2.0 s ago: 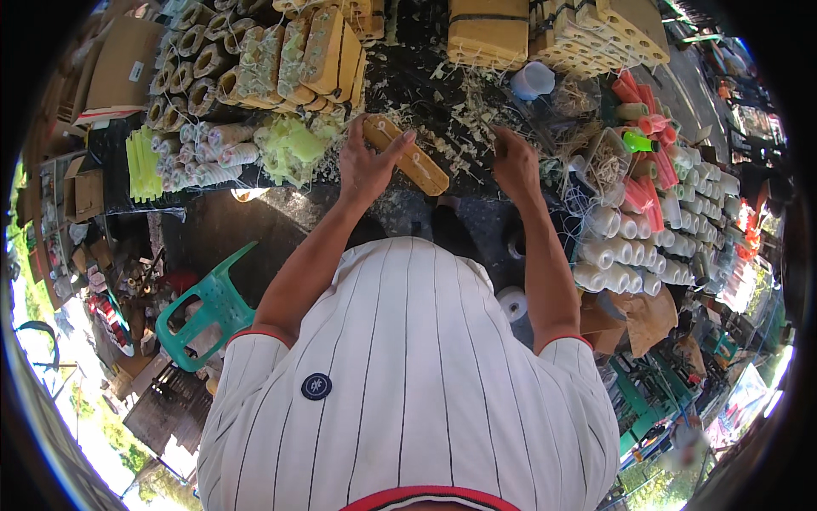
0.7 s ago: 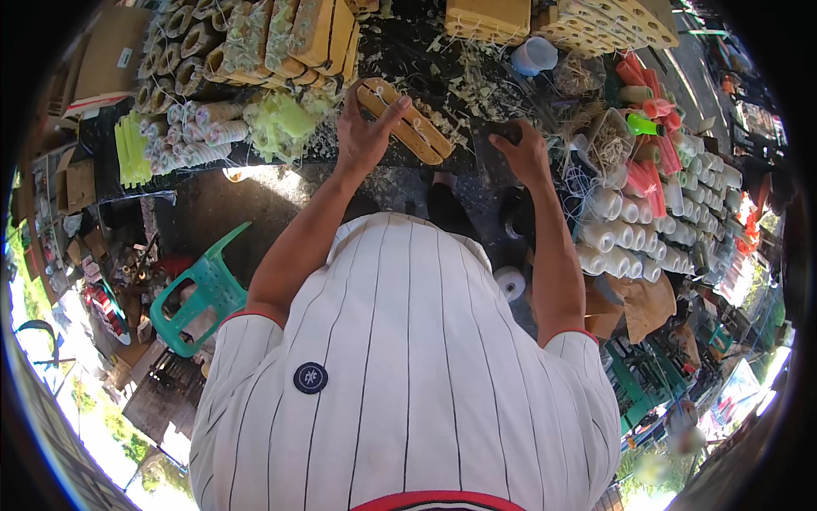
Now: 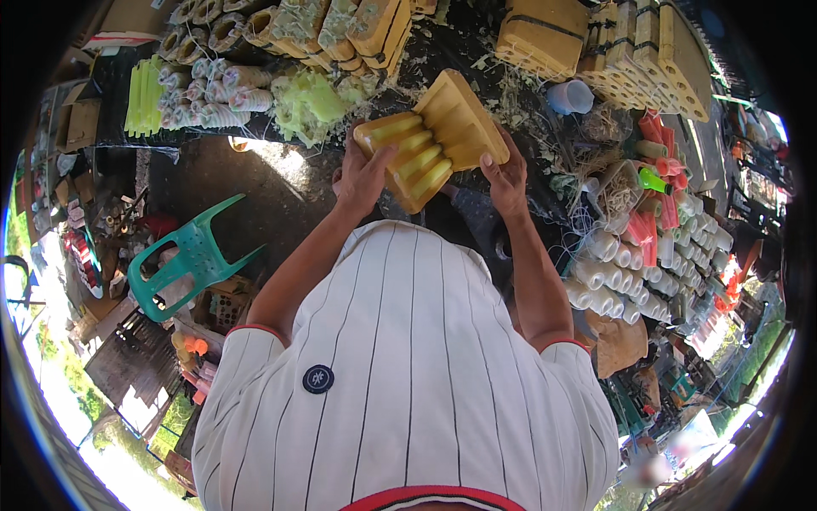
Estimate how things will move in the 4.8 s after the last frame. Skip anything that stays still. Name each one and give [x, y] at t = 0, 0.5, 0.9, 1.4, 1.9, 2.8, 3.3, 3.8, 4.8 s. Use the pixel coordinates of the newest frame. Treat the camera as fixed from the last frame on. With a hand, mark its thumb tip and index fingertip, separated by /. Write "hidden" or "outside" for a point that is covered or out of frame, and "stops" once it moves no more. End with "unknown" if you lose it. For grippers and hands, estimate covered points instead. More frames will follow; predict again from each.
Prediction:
tan grooved candle mold half: [401, 161] [386, 171] [405, 157] [427, 142] [427, 140] [431, 139] [421, 134] stops
tan grooved candle mold half: [462, 119] [530, 87] [554, 35] [542, 24] stops
bunch of yellow-green candles: [408, 158] [389, 170] [407, 155] [429, 142] [421, 140] [432, 139] [413, 135] [424, 146] [373, 113]
left hand: [391, 145]/[374, 124] [346, 167]/[350, 151] [360, 147]/[365, 138] [394, 122]/[384, 131] [381, 118]/[382, 125] [423, 138]/[421, 110] [364, 138]/[359, 133] [384, 121]/[383, 126] [398, 114]/[392, 109]
right hand: [479, 151]/[484, 125] [568, 104]/[557, 93] [587, 36]/[584, 41] [535, 78]/[547, 67] [433, 146]/[445, 117] [449, 119]/[476, 119] [408, 119]/[406, 105] [378, 110]/[382, 111] [355, 68]/[357, 75]

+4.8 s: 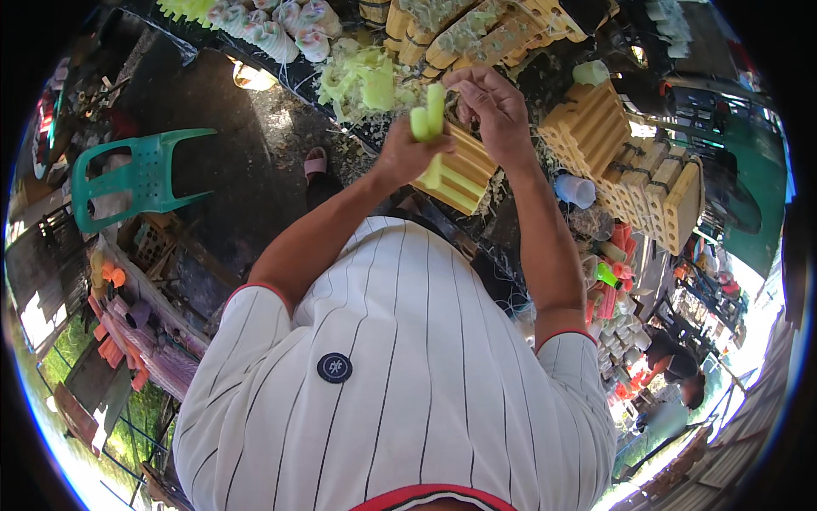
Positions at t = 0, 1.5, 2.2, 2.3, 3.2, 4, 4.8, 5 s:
bunch of yellow-green candles: [429, 128] [411, 154] [265, 137] [225, 126] hidden outside outside outside
left hand: [452, 142]/[447, 134] [433, 167]/[439, 128] [317, 125]/[304, 109] [299, 120]/[278, 108] outside outside [164, 4]/[154, 1] [240, 87]/[243, 81]
right hand: [462, 88]/[454, 93] [434, 119]/[454, 142] [315, 186]/[315, 167] [286, 174]/[288, 160] [176, 20]/[185, 30] [199, 98]/[206, 102] [360, 188]/[366, 189] [436, 222]/[454, 224]

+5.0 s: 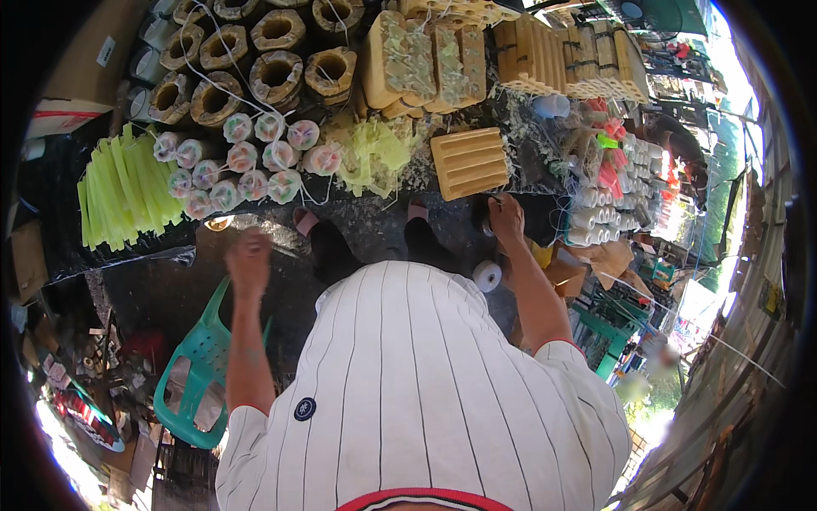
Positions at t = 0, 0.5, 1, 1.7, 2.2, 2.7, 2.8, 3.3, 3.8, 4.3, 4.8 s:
tan grooved candle mold half: [470, 164] [470, 164] [472, 162] [491, 155] [473, 174] [458, 162] [463, 164] stops
white wick string: hidden hidden hidden hidden hidden hidden hidden [333, 193] [287, 153] stops
left hand: [267, 239]/[262, 232] [436, 190]/[436, 194] [454, 190]/[447, 181] [484, 188]/[471, 172] [466, 182]/[453, 174] [447, 168]/[422, 189] [444, 176]/[417, 189] [354, 273]/[339, 274] [252, 94]/[237, 112] [234, 90]/[235, 99] [219, 92]/[217, 104]
right hand: [488, 201]/[497, 192] [490, 165]/[497, 145] [464, 175]/[460, 146] [514, 155]/[497, 147] [486, 132]/[480, 126] [477, 132]/[477, 117] [487, 130]/[488, 112] [332, 161]/[332, 165] [343, 161]/[340, 166] [412, 175]/[399, 179] [452, 143]/[430, 138]

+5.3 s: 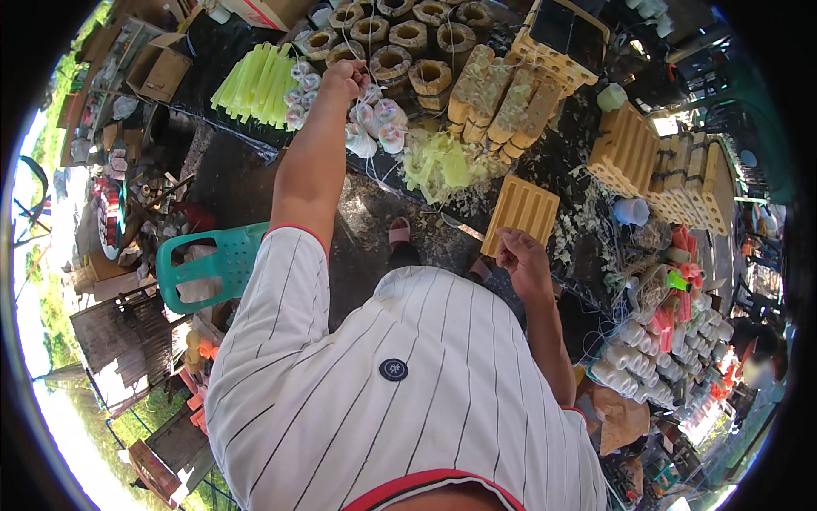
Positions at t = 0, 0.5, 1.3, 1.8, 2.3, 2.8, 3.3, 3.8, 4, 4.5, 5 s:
white wick string: [366, 109] [377, 98] [530, 131] [603, 161] [583, 142] [511, 260] [546, 262] [535, 260] [534, 256] [538, 243] [544, 235]
left hand: [359, 59]/[359, 61] outside outside outside outside [548, 214]/[556, 224] [548, 261]/[546, 266] [530, 255]/[527, 254] [529, 245]/[531, 241] [532, 232]/[536, 229] [540, 222]/[545, 220]
right hand: [507, 234]/[499, 234] [491, 115]/[491, 100] [587, 127]/[555, 127] [626, 165]/[606, 173] [600, 237]/[581, 253] [504, 281]/[497, 288] [543, 272]/[549, 261] [549, 263]/[542, 261] [561, 251]/[557, 251] [620, 250]/[623, 240] [578, 292]/[583, 268]

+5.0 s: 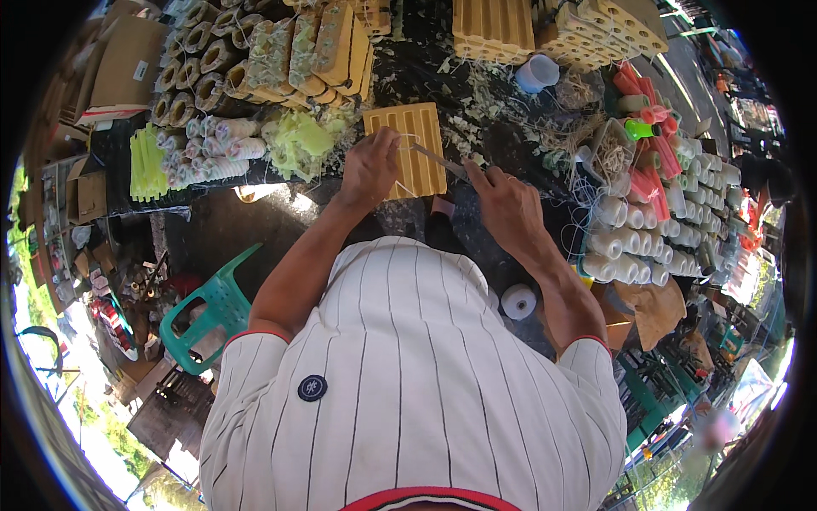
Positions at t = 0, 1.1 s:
white wick string: [403, 153] [372, 163]
left hand: [393, 142]/[394, 137] [358, 153]/[357, 153]
right hand: [482, 192]/[471, 163] [372, 156]/[371, 159]

